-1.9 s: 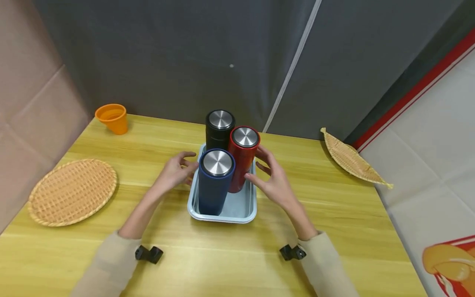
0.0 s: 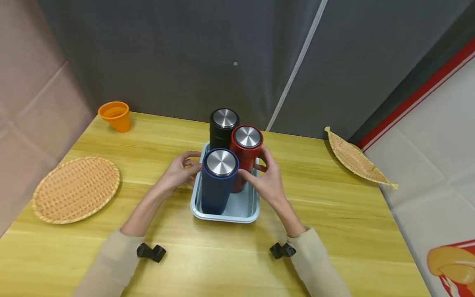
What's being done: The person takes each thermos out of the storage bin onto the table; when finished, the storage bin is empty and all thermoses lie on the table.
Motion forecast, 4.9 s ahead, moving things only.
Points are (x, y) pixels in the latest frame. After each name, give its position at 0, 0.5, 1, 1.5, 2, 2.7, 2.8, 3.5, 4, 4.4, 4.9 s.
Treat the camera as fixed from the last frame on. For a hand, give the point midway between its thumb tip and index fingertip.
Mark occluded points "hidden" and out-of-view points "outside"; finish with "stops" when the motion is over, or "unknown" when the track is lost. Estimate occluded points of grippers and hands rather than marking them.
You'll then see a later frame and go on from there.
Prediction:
red thermos: (244, 157) (251, 155) (255, 146) (260, 137) (276, 133) (294, 141) (292, 142) (281, 146) stops
right hand: (245, 157) (252, 153) (257, 147) (262, 137) (280, 130) (298, 137) (296, 139) (286, 141) stops

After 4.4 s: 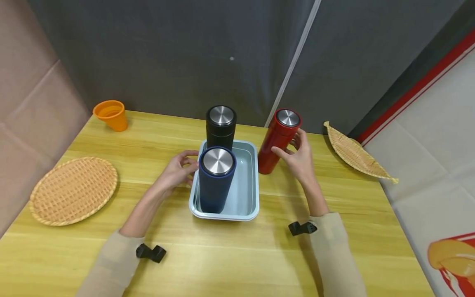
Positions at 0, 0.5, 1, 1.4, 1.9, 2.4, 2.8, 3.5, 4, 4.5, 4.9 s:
navy blue thermos: (216, 180) (216, 180) (216, 180) (216, 180) (216, 180) (216, 180) (216, 180) (216, 180) (216, 180) (219, 178) (231, 168)
right hand: (283, 137) (282, 138) (283, 142) (286, 146) (284, 161) (257, 175) (231, 183) (218, 181) (217, 181) (220, 179) (233, 168)

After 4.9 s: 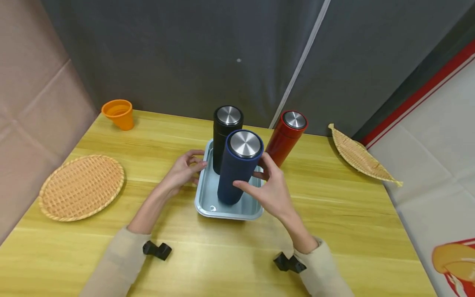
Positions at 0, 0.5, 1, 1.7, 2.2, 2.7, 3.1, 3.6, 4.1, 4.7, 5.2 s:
navy blue thermos: (237, 167) (259, 154) (287, 150) (312, 159) (317, 158) (311, 150) (311, 146) stops
right hand: (240, 167) (264, 155) (292, 150) (317, 158) (322, 156) (318, 148) (316, 142) (316, 142) (316, 143) (314, 161) (288, 160)

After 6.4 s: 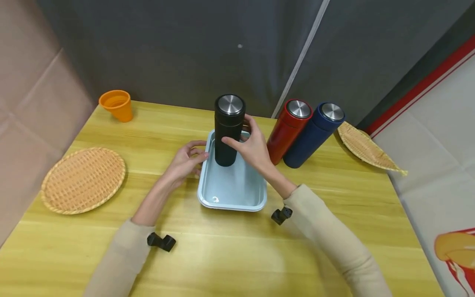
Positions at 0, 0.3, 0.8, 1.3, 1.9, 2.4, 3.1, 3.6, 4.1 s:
black thermos: (228, 130) (229, 130) (233, 136) (241, 141) (259, 141) (285, 138) (316, 145) (333, 153) (342, 153)
right hand: (230, 125) (232, 125) (234, 131) (244, 140) (264, 141) (290, 138) (321, 145) (338, 153) (350, 149)

